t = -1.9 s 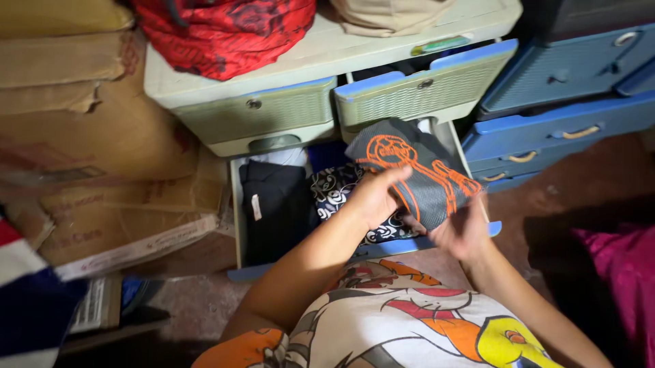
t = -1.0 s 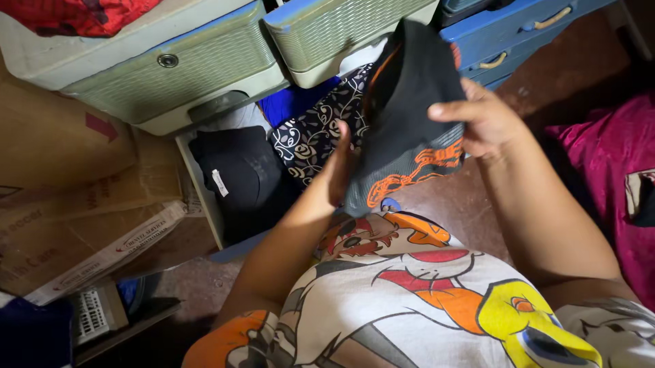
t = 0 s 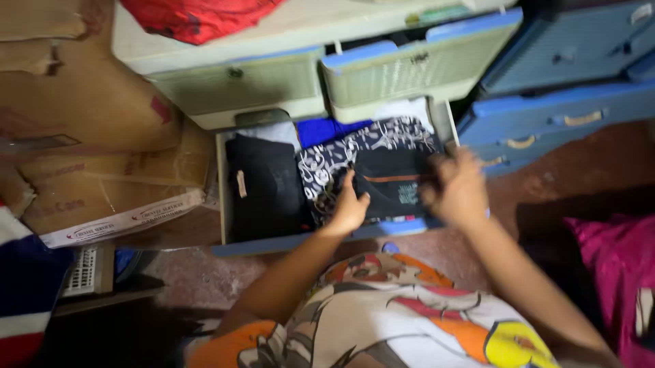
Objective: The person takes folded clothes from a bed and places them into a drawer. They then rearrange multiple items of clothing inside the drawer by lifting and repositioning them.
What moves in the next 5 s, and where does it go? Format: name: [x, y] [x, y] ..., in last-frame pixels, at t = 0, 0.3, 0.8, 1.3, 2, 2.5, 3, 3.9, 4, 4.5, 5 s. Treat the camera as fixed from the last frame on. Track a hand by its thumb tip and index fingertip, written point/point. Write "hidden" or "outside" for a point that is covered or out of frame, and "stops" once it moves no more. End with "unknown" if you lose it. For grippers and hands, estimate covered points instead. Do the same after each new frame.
black shirt with orange print: [394, 184] [402, 167] [513, 173] [509, 174] [337, 229] stops
navy garment with white floral pattern: [336, 166] [336, 166] [379, 179] [270, 204] [292, 194] [296, 182] [276, 162] [418, 68] [425, 87] [387, 162] [399, 156]
navy garment with colorful print: hidden hidden hidden hidden hidden hidden [227, 243] [227, 243] [227, 243] [227, 243] [254, 199]
left hand: [370, 191]/[353, 164] [340, 171]/[329, 164] [338, 178]/[345, 178] [244, 209]/[253, 197] [267, 209]/[286, 183] [271, 240]/[264, 231] [228, 179]/[280, 195] [349, 100]/[352, 83] [361, 127]/[358, 111] [354, 159]/[335, 135] [262, 175]/[236, 167]
right hand: [422, 195]/[428, 162] [408, 187]/[407, 165] [529, 168]/[523, 155] [510, 167]/[514, 158] [369, 169]/[343, 170] [298, 233]/[284, 205] [297, 201]/[300, 199] [472, 92]/[490, 61] [461, 124]/[484, 102] [427, 169]/[438, 131] [391, 195]/[382, 153]

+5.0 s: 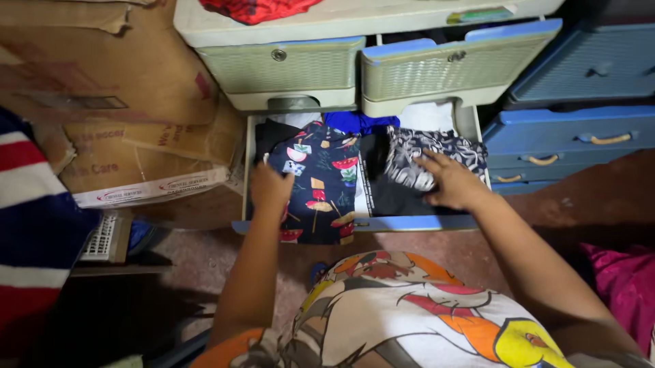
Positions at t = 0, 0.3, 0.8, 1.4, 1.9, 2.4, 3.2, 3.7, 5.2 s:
black shirt with orange print: [416, 199] [416, 199] [416, 199] [416, 199] hidden hidden [501, 132] [518, 130] hidden
navy garment with white floral pattern: [435, 156] [434, 168] [434, 168] [434, 168] [434, 168] [421, 169] [575, 128] [586, 131] hidden
navy garment with colorful print: [317, 184] [300, 187] [307, 187] [529, 42] [477, 155] [447, 138] [588, 103] [604, 103] [374, 147]
black shirt with white print and text: [387, 194] [387, 194] [387, 194] [387, 194] [387, 194] [387, 194] [411, 178] [325, 154] [265, 165]
left hand: [295, 176]/[270, 168] [287, 192]/[279, 198] [295, 168]/[308, 172] [419, 119]/[410, 98] [402, 162]/[388, 156] [374, 154]/[374, 161] [405, 211]/[401, 194] [283, 155]/[286, 149] [225, 159]/[225, 140]
right hand: [421, 196]/[414, 156] [347, 197]/[356, 201] [359, 168]/[355, 173] [539, 122]/[621, 70] [491, 170]/[492, 146] [437, 191]/[439, 146] [540, 162]/[540, 141] [545, 160]/[554, 135] [356, 195]/[358, 150]

